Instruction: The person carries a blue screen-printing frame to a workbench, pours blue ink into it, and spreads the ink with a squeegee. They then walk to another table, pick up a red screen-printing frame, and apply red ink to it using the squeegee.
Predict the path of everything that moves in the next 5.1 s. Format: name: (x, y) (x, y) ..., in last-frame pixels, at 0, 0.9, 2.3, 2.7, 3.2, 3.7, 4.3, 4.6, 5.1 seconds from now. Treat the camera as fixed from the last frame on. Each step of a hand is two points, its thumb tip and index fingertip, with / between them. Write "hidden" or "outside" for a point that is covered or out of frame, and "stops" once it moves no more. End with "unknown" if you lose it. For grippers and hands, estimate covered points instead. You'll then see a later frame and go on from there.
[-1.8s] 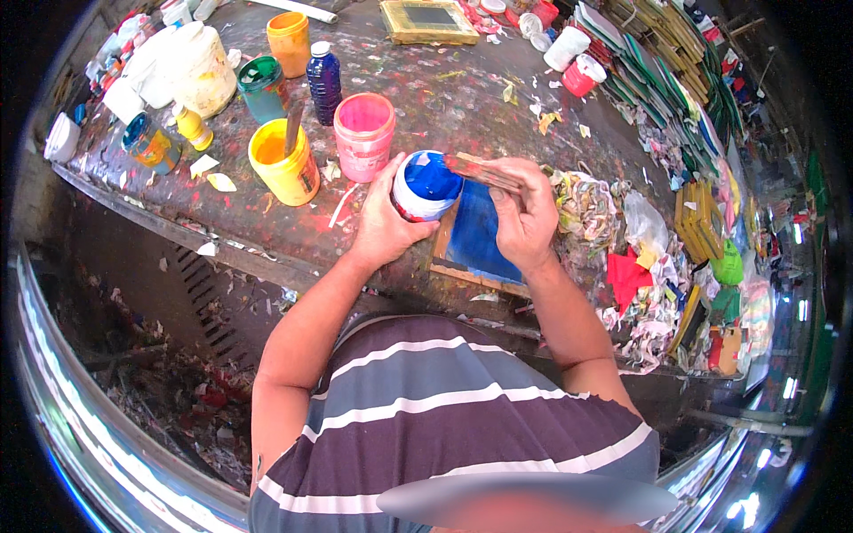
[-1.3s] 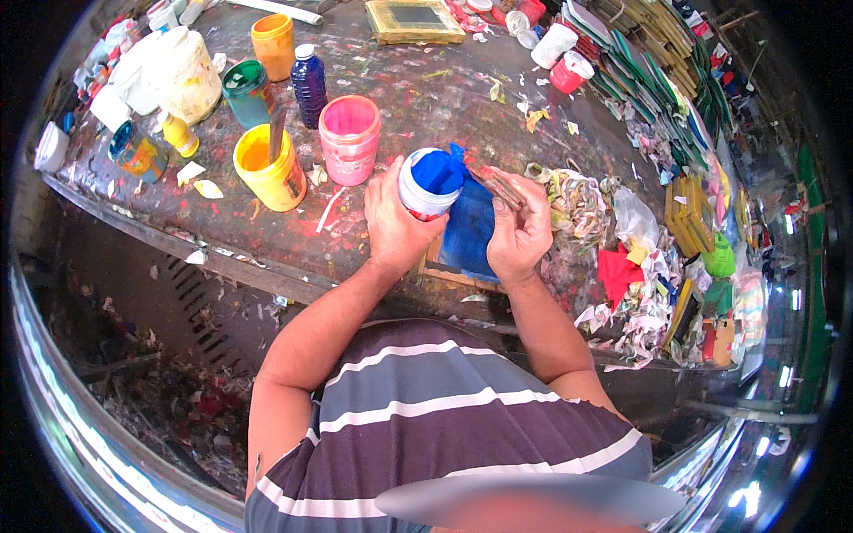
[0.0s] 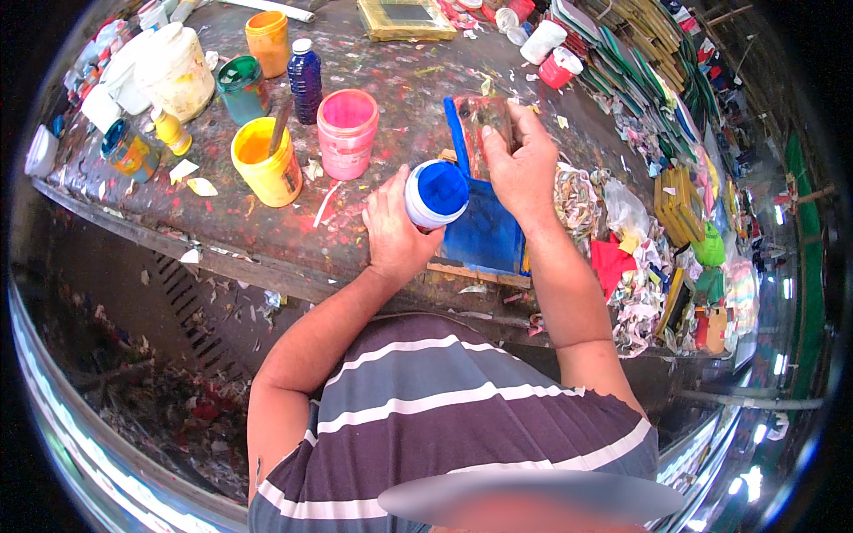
wooden screen-printing frame with blue mesh: (482, 227) (482, 227) (526, 218) (548, 163) (141, 356) (94, 384) (50, 324) (43, 321) (27, 237)
wooden squeegee with blue blade: (480, 133) (484, 190) (509, 269) (548, 272) (219, 373) (147, 397) (79, 344) (65, 336) (41, 266)
white tub of blue ink: (437, 195) (419, 189) (388, 176) stops
left hand: (438, 223)/(401, 166) (430, 218)/(387, 161) (470, 239)/(485, 212) (453, 267)/(463, 233) (193, 425)/(168, 391) (151, 422)/(149, 414) (71, 367)/(73, 370) (58, 355)/(60, 361) (32, 277)/(33, 275)
right hand: (486, 131)/(496, 106) (499, 204)/(499, 179) (553, 274)/(554, 258) (636, 253)/(619, 210) (234, 290)/(218, 239) (121, 349)/(113, 312) (77, 229)/(74, 224) (66, 216)/(64, 210) (86, 165)/(91, 159)

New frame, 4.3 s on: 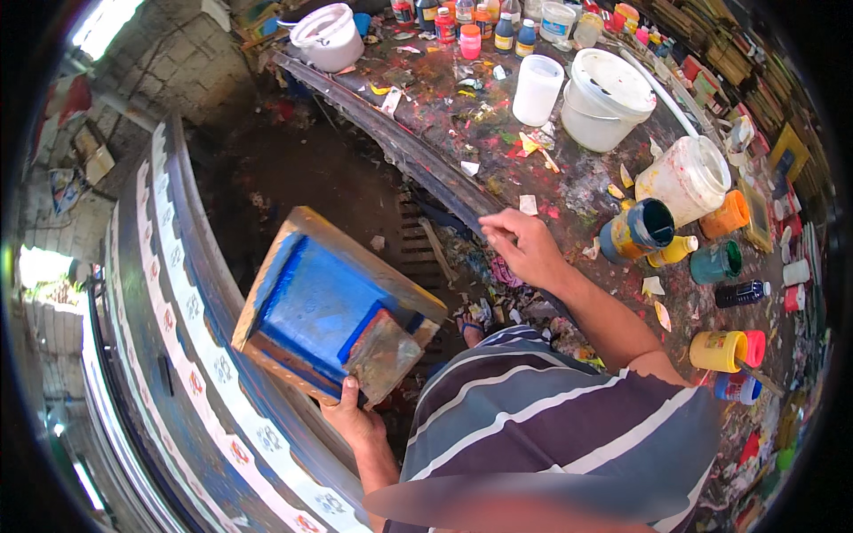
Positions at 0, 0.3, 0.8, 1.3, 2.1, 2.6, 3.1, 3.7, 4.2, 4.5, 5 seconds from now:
wooden screen-printing frame with blue mesh: (333, 306) (285, 274) (291, 135) (338, 76) (385, 46) (386, 44) (382, 31) stops
wooden squeegee with blue blade: (378, 352) (319, 307) (304, 187) (334, 124) (357, 94) (355, 91) (359, 76) (374, 63) (369, 65) stops
small dark wiping rag: hidden hidden (463, 128) (476, 100) hidden hidden hidden (419, 27) (411, 14) (428, 27) (418, 41)
left hand: (353, 379)/(330, 367) (296, 328)/(278, 322) (272, 188)/(265, 181) (305, 117)/(300, 107) (342, 52)/(358, 62) (351, 45)/(366, 57) (346, 39)/(357, 49) stops
right hand: (491, 236)/(481, 222) (441, 185)/(435, 171) (466, 131)/(475, 129) (484, 101)/(489, 103) (408, 60)/(405, 57) (413, 61)/(411, 57) (447, 63)/(446, 57) (416, 36)/(417, 31) (403, 29)/(405, 26) (424, 37)/(423, 34) (415, 49)/(416, 46)

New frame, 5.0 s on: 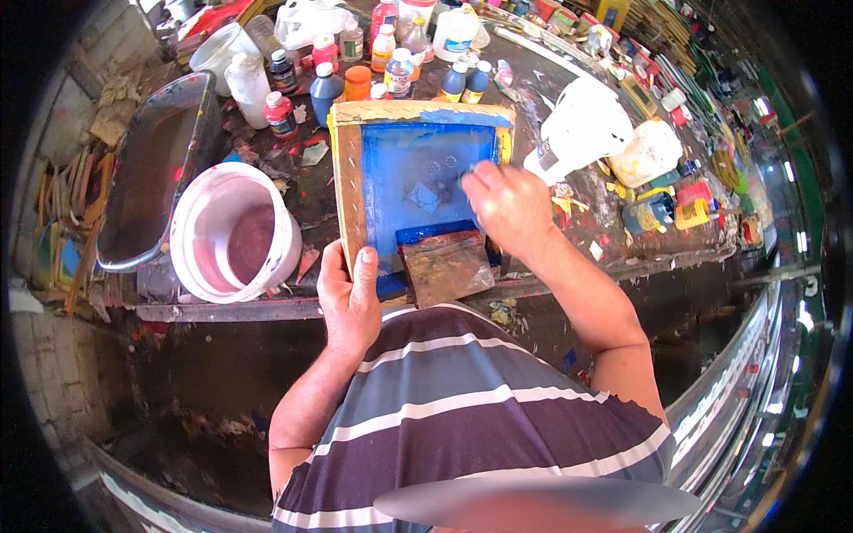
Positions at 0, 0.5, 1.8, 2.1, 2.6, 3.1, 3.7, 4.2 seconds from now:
wooden screen-printing frame with blue mesh: (426, 197) (413, 217) (632, 339) (663, 318) (685, 304) (711, 308) (709, 228) (699, 200)
wooden squeegee with blue blade: (445, 264) (428, 289) (602, 369) (640, 338) (671, 319) (702, 322) (706, 248) (696, 218)
small dark wiping rag: (464, 180) (590, 163) hidden hidden hidden hidden hidden hidden
left hand: (369, 247)/(366, 245) (345, 261)/(350, 277) (617, 334)/(606, 328) (657, 305)/(644, 300) (683, 287)/(673, 287) (706, 295)/(701, 295) (706, 234)/(701, 233) (702, 214)/(695, 213)
right hand: (474, 195)/(474, 191) (593, 180)/(598, 169) (612, 426)/(619, 421) (641, 406)/(648, 402) (652, 384)/(656, 381) (692, 376)/(695, 372) (720, 300)/(722, 294) (716, 260)/(718, 254)

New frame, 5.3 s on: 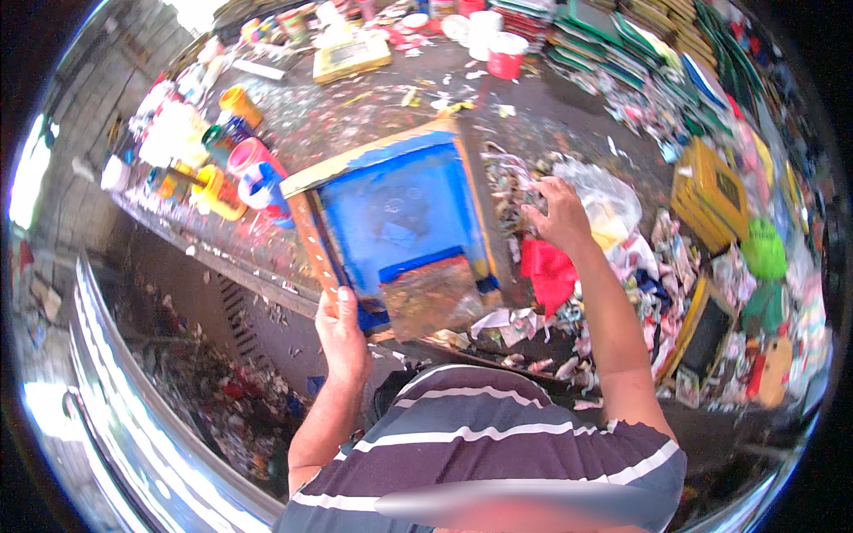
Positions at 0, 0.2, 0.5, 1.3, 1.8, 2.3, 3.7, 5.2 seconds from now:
wooden screen-printing frame with blue mesh: (397, 227) (412, 237) (428, 235) (527, 284) (484, 278) (417, 250) (494, 252) hidden
wooden squeegee with blue blade: (431, 293) (445, 309) (456, 309) (498, 352) (464, 346) (414, 323) (460, 291) hidden
bundle of stained cloth strips: (513, 189) (544, 186) hidden hidden (577, 184) (595, 198) hidden hidden
left hand: (340, 288)/(353, 280) (336, 296)/(354, 286) (344, 285)/(366, 274) (434, 280)/(457, 280) (392, 279)/(416, 284) (333, 281)/(360, 282) (459, 239)/(446, 220) (704, 510)/(707, 509)
right hand: (530, 203)/(534, 185) (479, 179)/(487, 171) (481, 181)/(485, 174) (571, 289)/(569, 254) (581, 266)/(579, 227) (620, 230)/(616, 186) (591, 446)/(598, 438) outside

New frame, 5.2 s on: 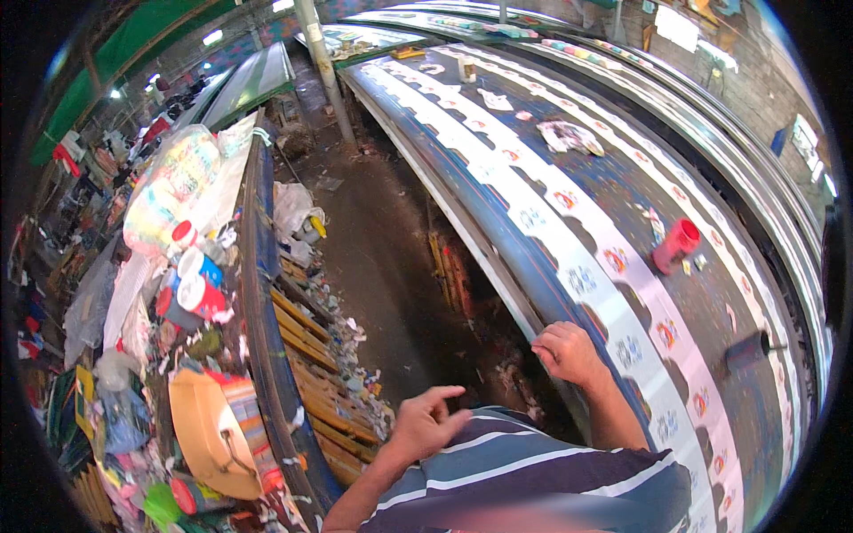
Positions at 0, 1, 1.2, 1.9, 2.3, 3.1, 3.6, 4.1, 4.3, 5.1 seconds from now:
left hand: (466, 416)/(460, 390) (317, 170)/(319, 171) (321, 142)/(323, 143) (281, 118)/(281, 116) (298, 80)/(297, 76) (290, 78)/(290, 76) (294, 73)/(297, 69) (317, 66)/(320, 64) (330, 60)/(333, 58) (377, 48)/(382, 46)
right hand: (536, 350)/(538, 347) (389, 153)/(389, 149) (400, 140)/(400, 138) (312, 90)/(310, 89) (326, 92)/(325, 91) (302, 88)/(301, 87) (306, 90)/(308, 91) (342, 80)/(343, 81) (355, 76)/(356, 77) (390, 56)/(392, 56)

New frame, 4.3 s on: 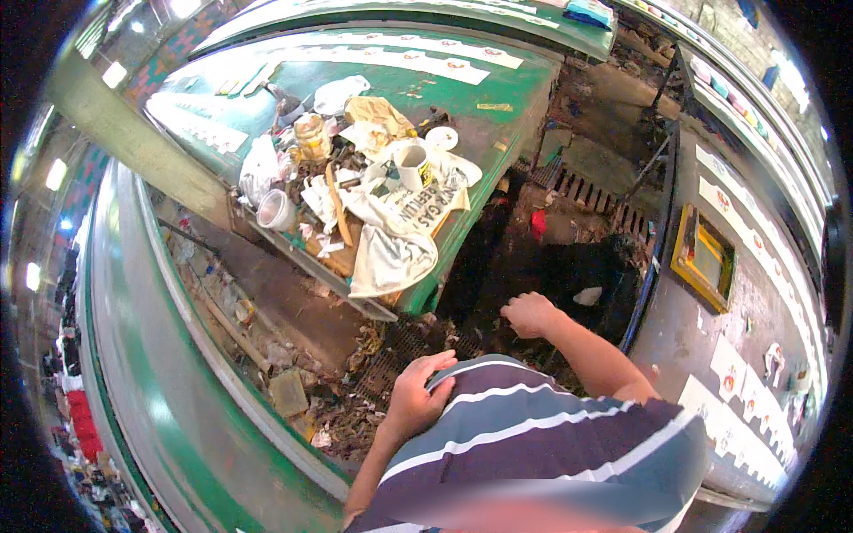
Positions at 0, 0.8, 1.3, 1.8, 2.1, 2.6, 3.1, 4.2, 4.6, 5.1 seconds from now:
left hand: (450, 381)/(450, 353) (558, 189)/(562, 173) (603, 134)/(603, 128) (589, 119)/(586, 114) (607, 115)/(604, 112) (613, 104)/(616, 102) (644, 84)/(648, 84) (664, 54)/(666, 52) (657, 43)/(658, 41) (642, 26)/(642, 24)
right hand: (516, 329)/(510, 319) (583, 203)/(574, 193) (619, 144)/(610, 138) (600, 156)/(596, 153) (602, 145)/(597, 145) (620, 122)/(615, 118) (660, 115)/(656, 111) (671, 73)/(668, 72) (664, 39)/(662, 36) (649, 30)/(647, 28)

